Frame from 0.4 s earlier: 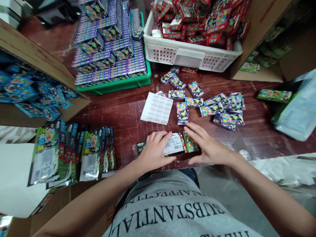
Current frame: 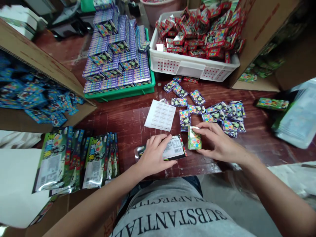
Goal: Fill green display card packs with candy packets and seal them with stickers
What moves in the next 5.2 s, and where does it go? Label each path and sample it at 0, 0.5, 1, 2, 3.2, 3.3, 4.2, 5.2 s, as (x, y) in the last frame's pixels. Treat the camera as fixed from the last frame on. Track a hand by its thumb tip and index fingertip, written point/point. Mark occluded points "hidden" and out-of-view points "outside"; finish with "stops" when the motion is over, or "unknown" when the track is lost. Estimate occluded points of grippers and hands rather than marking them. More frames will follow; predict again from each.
green display card pack: (162, 150) (157, 149) (165, 155) (153, 159) (153, 149) stops
green candy packet: (195, 138) (184, 146) hidden hidden hidden hidden hidden hidden
white sticker sheet: (160, 115) (160, 115) (160, 115) (160, 115) (158, 110) (159, 109) (156, 112) (151, 106)
left hand: (174, 162)/(173, 136) (169, 162)/(171, 136) (168, 145)/(159, 126) (150, 137)/(150, 138) (142, 98)/(144, 102) (144, 99)/(143, 95) (144, 101)/(145, 104) (149, 115)/(142, 108)
right hand: (198, 151)/(191, 132) (190, 156)/(176, 139) (179, 138)/(175, 130) (160, 135)/(164, 135) (162, 96)/(170, 101) (163, 96)/(168, 101) (163, 97)/(165, 102) (165, 106)/(166, 90)

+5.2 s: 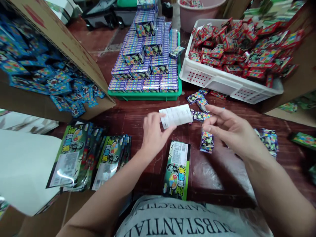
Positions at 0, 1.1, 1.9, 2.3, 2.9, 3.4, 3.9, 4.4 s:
green display card pack: (177, 170) (182, 188) (187, 149) (183, 179) (176, 183) (175, 187) (177, 187) (149, 174)
white sticker sheet: (176, 116) (174, 103) stops
left hand: (174, 127)/(168, 117) (184, 161)/(183, 156) (166, 161)/(154, 139) (180, 167)/(178, 148) (173, 161)/(174, 157) (176, 166)/(175, 163) (177, 169)/(177, 165) (135, 173)/(136, 160)
right hand: (205, 127)/(204, 107) (195, 163)/(204, 146) (212, 155)/(238, 141) (199, 168)/(228, 149) (190, 168)/(209, 142) (190, 165)/(203, 136) (183, 167)/(184, 165) (153, 148)/(151, 143)

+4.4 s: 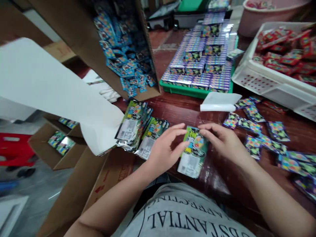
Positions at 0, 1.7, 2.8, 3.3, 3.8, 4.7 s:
stack of empty display card packs: hidden hidden (232, 154) (202, 147) (198, 142) (201, 144)
green display card pack: hidden hidden hidden (215, 157) (206, 142) (205, 142)
left hand: (186, 144)/(189, 134) (265, 140)/(259, 132) (260, 155)/(240, 144) (204, 163)/(216, 174) (195, 149)/(209, 155) (193, 144)/(187, 132)

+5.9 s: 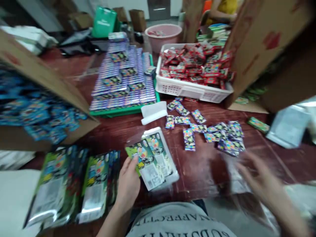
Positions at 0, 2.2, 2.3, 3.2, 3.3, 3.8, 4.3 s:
stack of empty display card packs: (160, 157) (129, 134) (132, 136) stops
green display card pack: (145, 164) (147, 169) (143, 170) (167, 176) (166, 170) (165, 166) (166, 166)
left hand: (138, 156)/(138, 153) (128, 164)/(132, 156) (125, 169)/(128, 160) (175, 178)/(174, 165) (170, 165)/(170, 157) (160, 163)/(160, 160) (164, 165)/(161, 160)
right hand: (238, 166)/(240, 154) (123, 114)/(126, 115) (123, 113)/(126, 114) (177, 165)/(172, 167) (175, 155)/(169, 147) (168, 156)/(168, 158) (169, 168)/(172, 149)

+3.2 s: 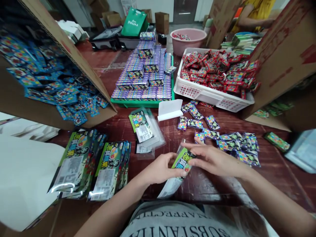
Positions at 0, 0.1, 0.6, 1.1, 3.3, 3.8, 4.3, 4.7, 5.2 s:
green display card pack: (177, 172) (175, 167) (173, 164) (176, 163) (176, 146) stops
blue candy packet: hidden hidden hidden hidden (160, 148) (214, 182) (213, 180) (213, 178) (206, 176)
purple candy packet: (199, 140) (199, 140) (199, 140) (199, 140) (216, 168) (230, 187) (220, 183) (214, 180) (207, 182)
left hand: (187, 174)/(185, 163) (183, 162)/(182, 155) (171, 158)/(170, 156) (176, 161)/(173, 156) (164, 139)/(164, 136) (207, 198)/(218, 173) (214, 198)/(219, 167) (218, 190)/(218, 167) (226, 165)/(225, 153)
right hand: (191, 162)/(185, 163) (190, 152)/(185, 144) (180, 153)/(178, 156) (180, 165)/(185, 148) (215, 182)/(217, 154) (230, 201)/(236, 172) (220, 195)/(230, 164) (222, 194)/(220, 181) (274, 122)/(285, 111)

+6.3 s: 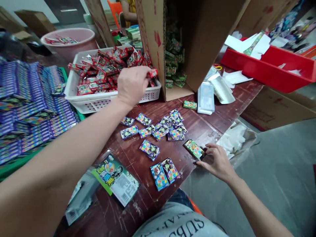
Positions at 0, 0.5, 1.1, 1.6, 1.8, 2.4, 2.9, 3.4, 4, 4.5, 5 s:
green display card pack: (116, 179) (116, 179) (116, 179) (116, 179) (116, 179) (114, 180) (133, 192) (135, 194) (137, 197) (135, 193) (139, 194)
purple candy packet: (170, 170) (170, 170) (170, 170) (170, 170) (170, 170) (173, 179) (174, 168) (173, 170) (169, 173) (162, 178) (158, 182)
red candy packet: (152, 74) (186, 163) (185, 171) (187, 165) (186, 164) hidden hidden hidden hidden (171, 177) (165, 176)
green candy packet: (194, 149) (198, 156) (194, 164) (198, 164) (197, 174) (180, 178) (185, 177) (183, 180) (175, 187) (175, 187) (170, 192)
left hand: (154, 81)/(150, 75) (191, 183)/(183, 150) (191, 182)/(180, 160) (189, 162)/(177, 166) (165, 213)/(146, 181) (133, 213)/(146, 181) (138, 209)/(139, 180) (144, 207)/(136, 179) (146, 211)/(137, 182) (144, 208)/(139, 178) (149, 208)/(142, 179)
right hand: (200, 162)/(206, 153) (199, 167)/(189, 146) (195, 174)/(185, 152) (199, 170)/(192, 148) (191, 186)/(181, 154) (179, 212)/(157, 184) (169, 186)/(161, 167) (168, 185)/(160, 169) (164, 185)/(158, 169) (171, 200)/(157, 169) (175, 186)/(161, 166)

